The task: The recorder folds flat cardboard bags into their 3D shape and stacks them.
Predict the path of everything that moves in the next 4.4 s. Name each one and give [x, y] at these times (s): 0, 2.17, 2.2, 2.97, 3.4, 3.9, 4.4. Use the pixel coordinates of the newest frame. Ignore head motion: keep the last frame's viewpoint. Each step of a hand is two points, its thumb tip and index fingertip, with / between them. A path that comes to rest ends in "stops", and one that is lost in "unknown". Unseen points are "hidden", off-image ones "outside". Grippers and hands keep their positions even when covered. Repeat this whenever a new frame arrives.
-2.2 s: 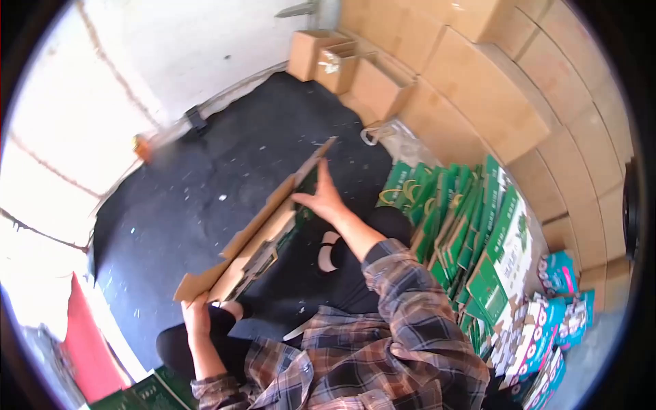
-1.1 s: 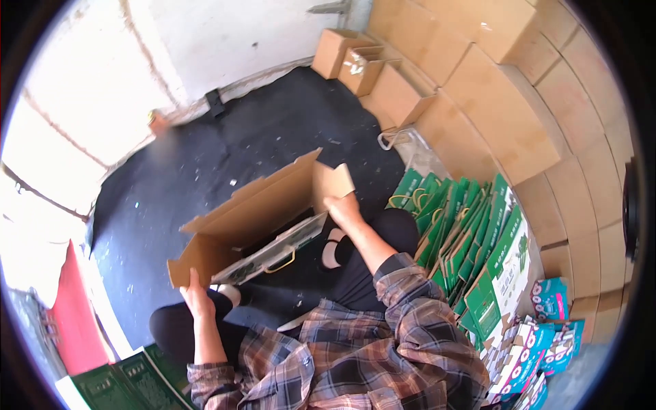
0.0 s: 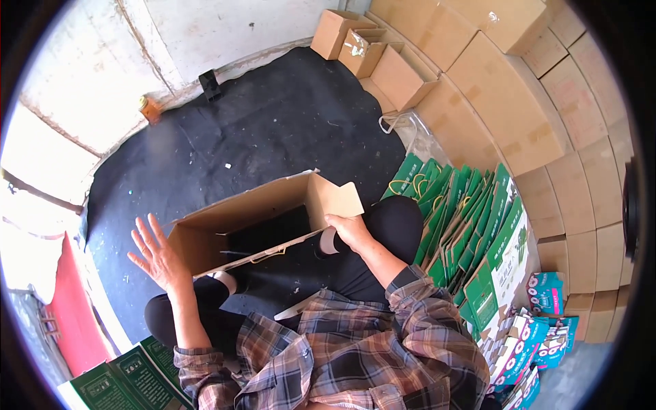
green and white radish gift box with rope handles: [256, 223] [251, 229] [252, 229] [242, 233] [241, 199] [245, 217] [252, 215]
left hand: [162, 254]/[150, 219] [244, 266]/[230, 241] [245, 267]/[230, 242] [180, 245]/[187, 245] [158, 243]/[166, 234] [196, 245]/[200, 237] [196, 246]/[193, 238]
right hand: [327, 215]/[327, 208] [299, 245]/[290, 216] [299, 245]/[290, 217] [302, 187]/[301, 197] [315, 167]/[308, 172] [301, 199]/[298, 187] [315, 185]/[308, 185]

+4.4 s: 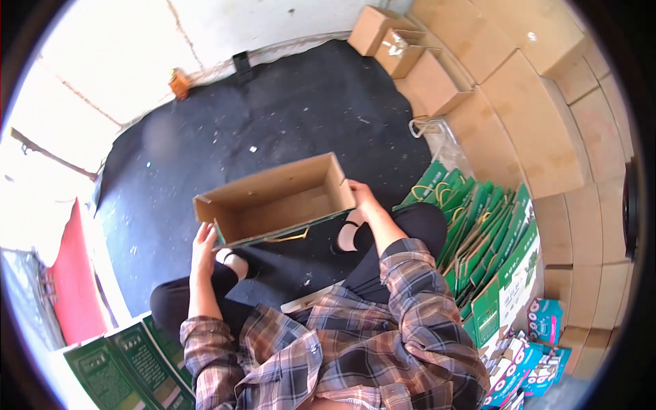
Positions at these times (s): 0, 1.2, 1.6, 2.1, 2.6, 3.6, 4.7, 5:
green and white radish gift box with rope handles: [275, 203] [272, 202] [273, 200] [272, 202] [273, 199] [273, 206] [233, 166] [238, 164]
left hand: [212, 228]/[211, 218] [233, 236]/[220, 207] [225, 224]/[217, 212] [249, 246]/[243, 211] [248, 246]/[241, 210] [266, 251]/[253, 223] [185, 217]/[198, 210] [191, 224]/[201, 217]
right hand: [341, 180]/[334, 180] [319, 191]/[324, 179] [326, 194]/[333, 175] [324, 212]/[315, 187] [322, 208]/[313, 189] [323, 210]/[313, 187] [321, 188]/[327, 173] [376, 188]/[382, 166]

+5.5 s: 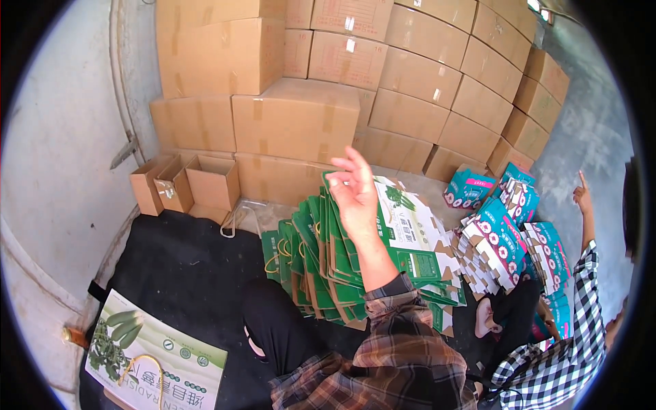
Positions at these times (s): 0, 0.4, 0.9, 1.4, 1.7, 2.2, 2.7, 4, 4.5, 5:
green and white radish gift box with rope handles: [154, 361] [147, 358] [147, 357] [134, 352] [125, 348] [121, 360] hidden hidden hidden hidden
right hand: [329, 182]/[345, 150] [418, 134]/[454, 118] [336, 163]/[355, 121] [223, 322]/[205, 304] [224, 357]/[192, 338] [221, 336]/[205, 321] outside [178, 372]/[163, 367] [321, 150]/[341, 134] [379, 262]/[376, 258]

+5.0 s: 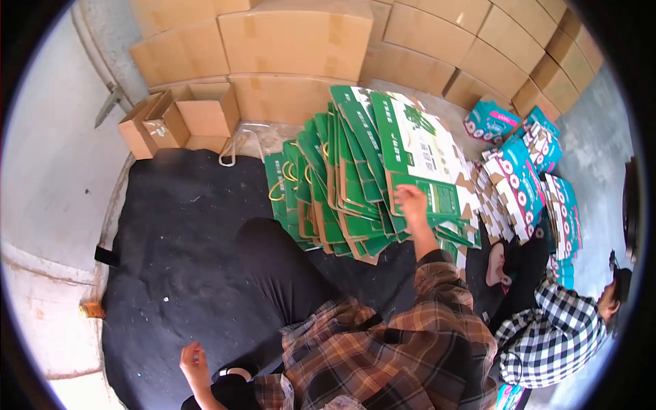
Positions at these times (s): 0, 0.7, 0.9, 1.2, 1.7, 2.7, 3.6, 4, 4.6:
green and white radish gift box with rope handles: [422, 154] [427, 155] [422, 154] [426, 150] [427, 149] [149, 156] [183, 325] [185, 319] [177, 326]
left hand: [201, 353]/[198, 344] [206, 358]/[203, 352] [204, 363]/[201, 356] [204, 363]/[200, 357] [202, 367]/[199, 361] [165, 368]/[163, 360] [180, 385]/[176, 373] [192, 373]/[183, 369] [189, 374]/[182, 370]
right hand: [401, 192]/[397, 187] [442, 209]/[439, 212] [440, 203]/[438, 206] [438, 201]/[435, 205] [445, 196]/[443, 198] [260, 152]/[257, 144] [199, 222]/[193, 201] [207, 229]/[197, 206] [203, 242]/[185, 209]

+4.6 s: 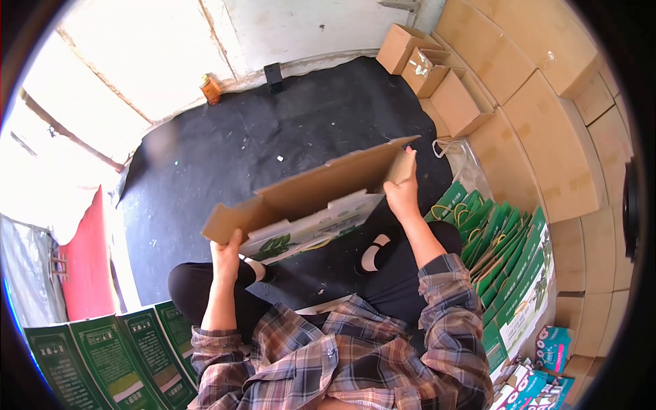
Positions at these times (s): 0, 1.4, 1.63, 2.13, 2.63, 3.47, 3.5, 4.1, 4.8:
green and white radish gift box with rope handles: [313, 205] [300, 217] [303, 216] [304, 215] [305, 212] [306, 221] [308, 221] [306, 195] [312, 218]
left hand: [242, 230]/[239, 221] [248, 232]/[259, 225] [251, 235]/[257, 227] [252, 261]/[236, 215] [276, 242]/[274, 217] [256, 233]/[247, 217] [243, 226]/[231, 213] [214, 219]/[226, 213] [246, 226]/[243, 219]
right hand: [392, 181]/[411, 148] [368, 223]/[376, 189] [365, 221]/[362, 206] [367, 216]/[362, 206] [349, 232]/[344, 199] [369, 209]/[374, 190] [377, 196]/[385, 181] [391, 179]/[380, 187] [377, 204]/[372, 201]

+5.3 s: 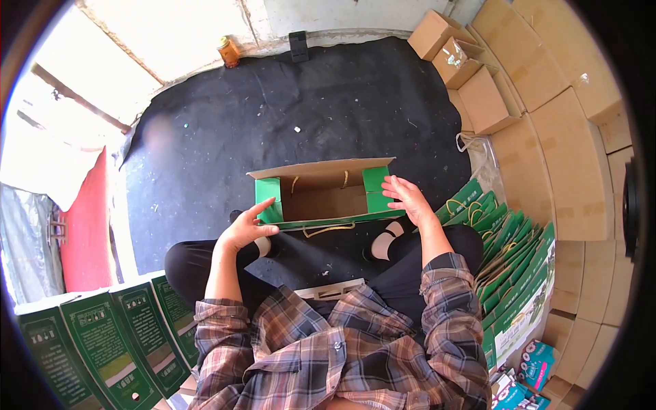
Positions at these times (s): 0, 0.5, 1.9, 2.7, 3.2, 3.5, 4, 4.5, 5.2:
green and white radish gift box with rope handles: [324, 197] [325, 199] [326, 198] [310, 201] [176, 96] [140, 180] [178, 220] stops
left hand: [278, 229]/[273, 199] [278, 214]/[277, 196] [298, 230]/[292, 194] [310, 224]/[288, 201] [153, 135]/[171, 133] [151, 209]/[158, 205] [191, 246]/[196, 241] [186, 242]/[195, 239] [256, 288]/[235, 284]
right hand: [393, 177]/[387, 180] [373, 223]/[372, 192] [377, 223]/[366, 191] [383, 191]/[383, 156] [386, 170]/[386, 151] [388, 181]/[386, 165] [380, 191]/[375, 177] [378, 195]/[374, 182] [374, 192]/[368, 180]

